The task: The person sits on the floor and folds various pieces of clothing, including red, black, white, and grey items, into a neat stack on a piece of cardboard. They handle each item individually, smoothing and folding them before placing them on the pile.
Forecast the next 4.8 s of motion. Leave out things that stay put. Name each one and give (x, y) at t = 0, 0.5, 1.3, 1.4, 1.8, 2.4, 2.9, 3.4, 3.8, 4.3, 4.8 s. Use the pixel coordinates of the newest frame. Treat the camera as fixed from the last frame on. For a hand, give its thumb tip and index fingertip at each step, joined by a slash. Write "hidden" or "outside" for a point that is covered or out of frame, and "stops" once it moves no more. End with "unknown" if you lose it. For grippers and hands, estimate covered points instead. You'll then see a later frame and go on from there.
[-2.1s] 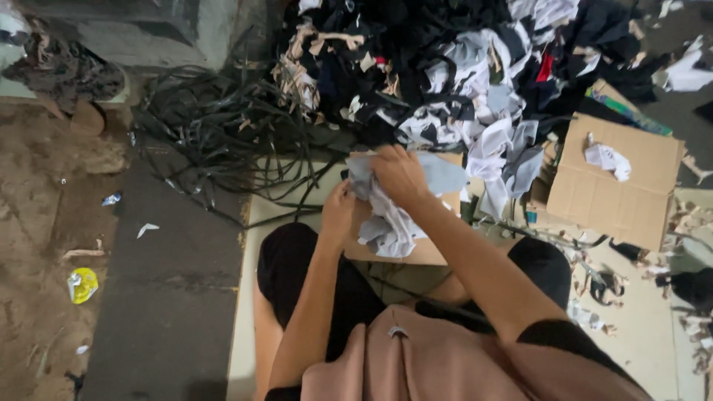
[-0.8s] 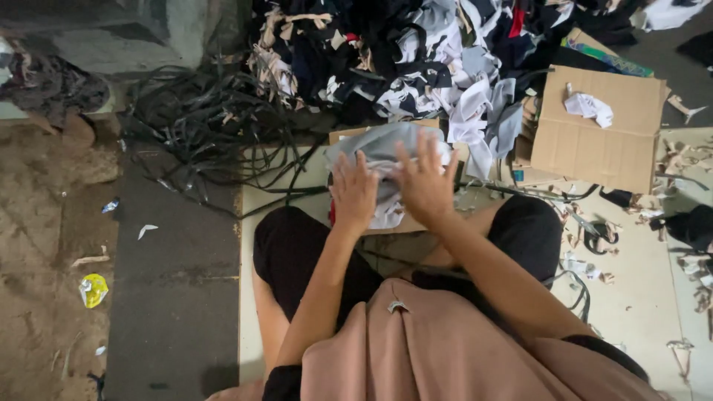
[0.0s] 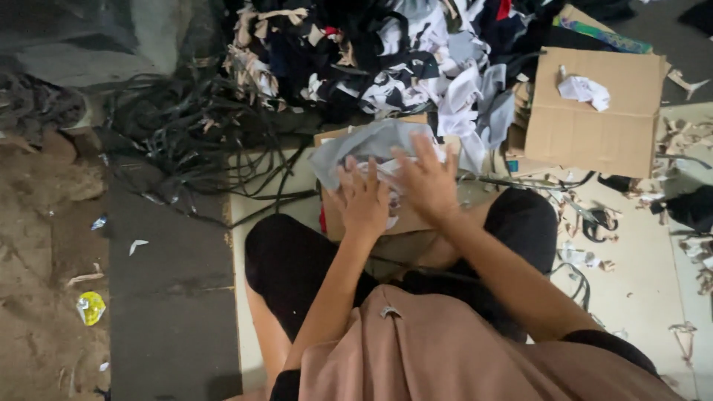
long grey fabric strip: (472, 147) (472, 147) (455, 141) (435, 147) (360, 173) (300, 191) (347, 195) (353, 199) (349, 175) (349, 175) (340, 201)
left hand: (390, 180)/(366, 159) (466, 180)/(454, 145) (439, 114)/(448, 97) (427, 117)/(437, 95) (303, 155)/(310, 117) (254, 201)/(251, 183) (342, 210)/(317, 190) (362, 219)/(341, 195) (374, 188)/(361, 160) (328, 205)/(299, 192) (314, 201)/(289, 184)
right hand: (390, 177)/(391, 148) (489, 133)/(479, 114) (481, 105)/(450, 109) (465, 101)/(416, 117) (413, 160)/(392, 173) (358, 174)/(364, 174) (360, 206)/(357, 178) (354, 206)/(349, 180) (375, 179)/(368, 156) (361, 183)/(360, 162) (343, 209)/(334, 193)

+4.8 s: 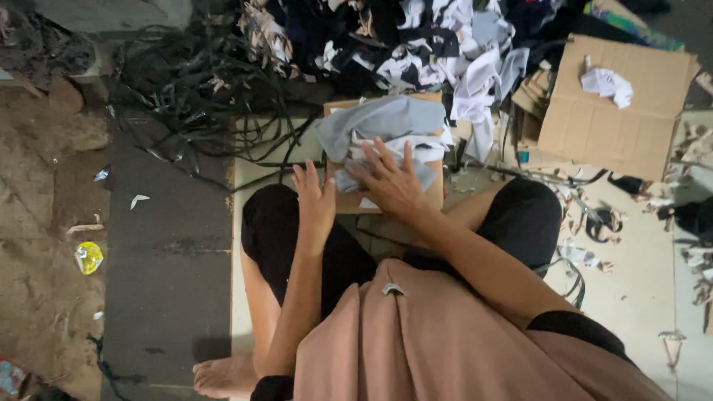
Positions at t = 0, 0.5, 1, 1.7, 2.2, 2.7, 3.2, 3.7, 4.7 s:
broad white fabric piece: (477, 81) (477, 81) (477, 81) (469, 81) (362, 115) (355, 187) (343, 196) (346, 190) (338, 194)
narrow white fabric piece: (479, 131) (479, 131) (479, 131) (479, 131) (479, 131) (479, 131) (479, 131) (479, 131) (470, 178)
left hand: (333, 180)/(308, 161) (387, 173)/(367, 146) (474, 130)/(464, 95) (448, 88)/(449, 88) (339, 121)/(345, 114) (334, 199)/(327, 180) (368, 223)/(357, 189) (374, 216)/(361, 182) (463, 186)/(467, 161)
right hand: (361, 192)/(354, 175) (358, 190)/(351, 162) (463, 124)/(458, 96) (489, 80)/(488, 71) (394, 110)/(393, 100) (394, 202)/(388, 194) (361, 202)/(355, 178) (367, 198)/(363, 175) (468, 177)/(463, 167)

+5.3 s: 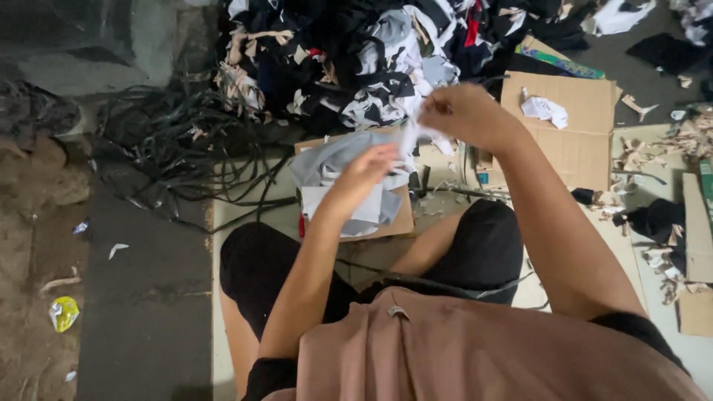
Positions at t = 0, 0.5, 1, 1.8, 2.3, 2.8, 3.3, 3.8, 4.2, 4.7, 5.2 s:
narrow white fabric piece: (417, 136) (371, 169) (388, 173) (403, 159) (398, 155) (398, 155) (398, 155) hidden hidden hidden hidden
grey fabric panel: (454, 107) (454, 107) (454, 107) (454, 107) (466, 100) (446, 133) (389, 191) (389, 183) (388, 185) (380, 169) (377, 170)
left hand: (390, 167)/(392, 148) (367, 170)/(367, 157) (379, 181)/(370, 154) (390, 180)/(378, 157) (389, 182)/(379, 161) (389, 163)/(375, 142) (377, 187)/(379, 176) (363, 159)/(368, 151) (357, 149)/(363, 142) (365, 157)/(349, 140) (364, 166)/(352, 147)
right hand: (415, 127)/(420, 120) (393, 200)/(385, 195) (384, 220)/(381, 204) (375, 218)/(376, 189) (447, 130)/(462, 114) (458, 119)/(451, 122) (389, 186)/(386, 162) (395, 151)/(397, 154) (389, 140)/(392, 138) (359, 182)/(361, 152) (364, 177)/(361, 151)

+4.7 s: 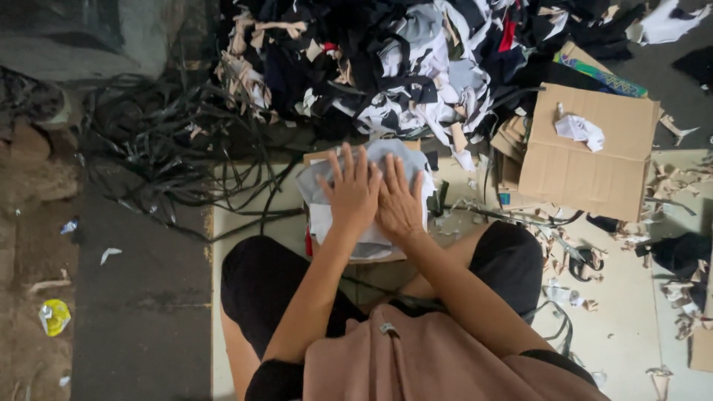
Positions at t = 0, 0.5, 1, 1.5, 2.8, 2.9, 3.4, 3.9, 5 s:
grey fabric panel: (390, 178) (386, 176) (380, 199) (380, 199) (380, 199) (380, 199) hidden hidden hidden
small light grey fabric piece: (468, 78) (468, 78) (468, 78) (462, 75) (362, 154) (361, 156) (358, 156) (368, 199) (368, 199)
pale grey fabric piece: (423, 25) (423, 25) (423, 25) (423, 25) (423, 25) (423, 25) (423, 25) (423, 25) (397, 62)
left hand: (377, 172)/(360, 150) (375, 179)/(363, 156) (370, 190)/(357, 167) (367, 188)/(355, 163) (345, 209)/(343, 189) (343, 208)/(338, 182) (357, 185)/(352, 152) (382, 108)/(374, 76) (380, 40)/(393, 25)
right hand: (368, 197)/(372, 163) (373, 189)/(372, 161) (422, 147)/(425, 140) (451, 92)/(459, 85) (373, 193)/(368, 179) (370, 191)/(362, 172) (370, 184)/(360, 158) (407, 99)/(401, 77) (404, 50)/(399, 6)

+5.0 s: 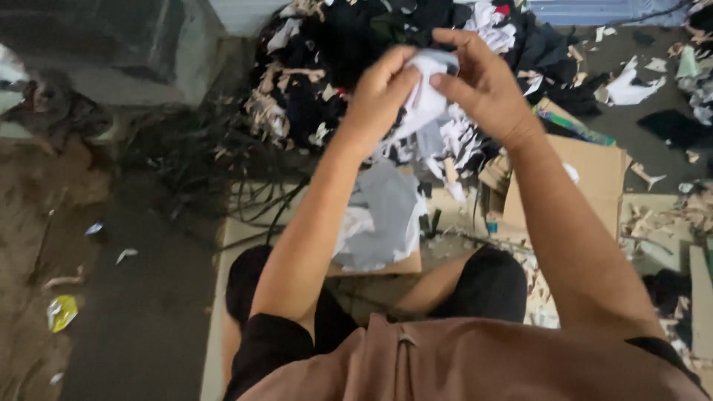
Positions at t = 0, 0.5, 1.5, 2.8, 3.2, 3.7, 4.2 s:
pale grey fabric piece: (426, 95) (361, 190) (394, 211) (407, 232) stops
brown cardboard sheets: (579, 192) (579, 192) (579, 192) (579, 192) (575, 180) (573, 176) (549, 184)
small crumpled white scrap: (572, 173) (572, 173) (572, 173) (572, 173) (565, 164) (560, 161) (538, 165)
left hand: (416, 71)/(427, 61) (342, 180)/(350, 168) (421, 252)/(423, 204) (489, 237)/(508, 196) (498, 214)/(502, 184) (506, 200)/(480, 192) (497, 208)/(462, 191)
right hand: (436, 80)/(434, 45) (388, 174)/(382, 174) (426, 232)/(423, 208) (534, 226)/(525, 205) (539, 221)/(533, 202) (519, 231)/(516, 196) (579, 213)/(591, 223)

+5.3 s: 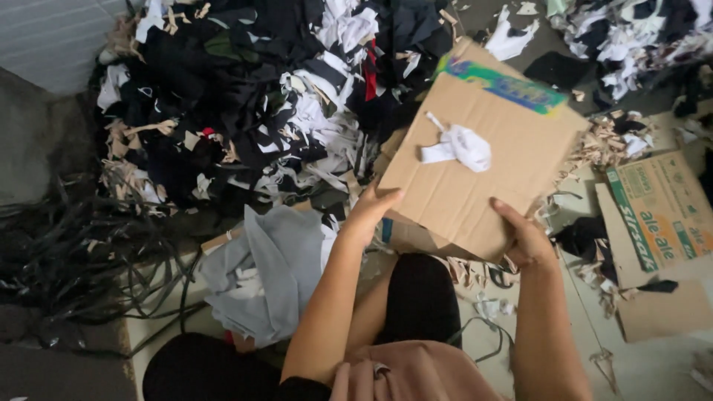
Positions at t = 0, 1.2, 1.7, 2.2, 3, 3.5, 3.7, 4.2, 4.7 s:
brown cardboard sheets: (479, 162) (447, 196) (467, 197) stops
small crumpled white scrap: (459, 147) (433, 185) (445, 191) (445, 191) hidden hidden hidden hidden hidden
bunch of black and white fabric scraps: (306, 150) (306, 150) (306, 150) (292, 162) (410, 152) (411, 181) (418, 184) (409, 215) (409, 215)
left hand: (413, 189)/(384, 176) (312, 245)/(307, 218) (283, 195)/(246, 160) (284, 198)/(262, 163) (403, 181)/(402, 143) (387, 248)/(378, 216) (352, 257)/(346, 224) (319, 260)/(313, 232) (369, 218)/(358, 177)
right hand: (494, 196)/(498, 192) (464, 189)/(499, 165) (324, 174)/(304, 138) (303, 155)/(285, 144) (416, 183)/(417, 177) (407, 231)/(410, 210) (425, 218)/(420, 194) (378, 246)/(380, 225) (399, 190)/(414, 175)

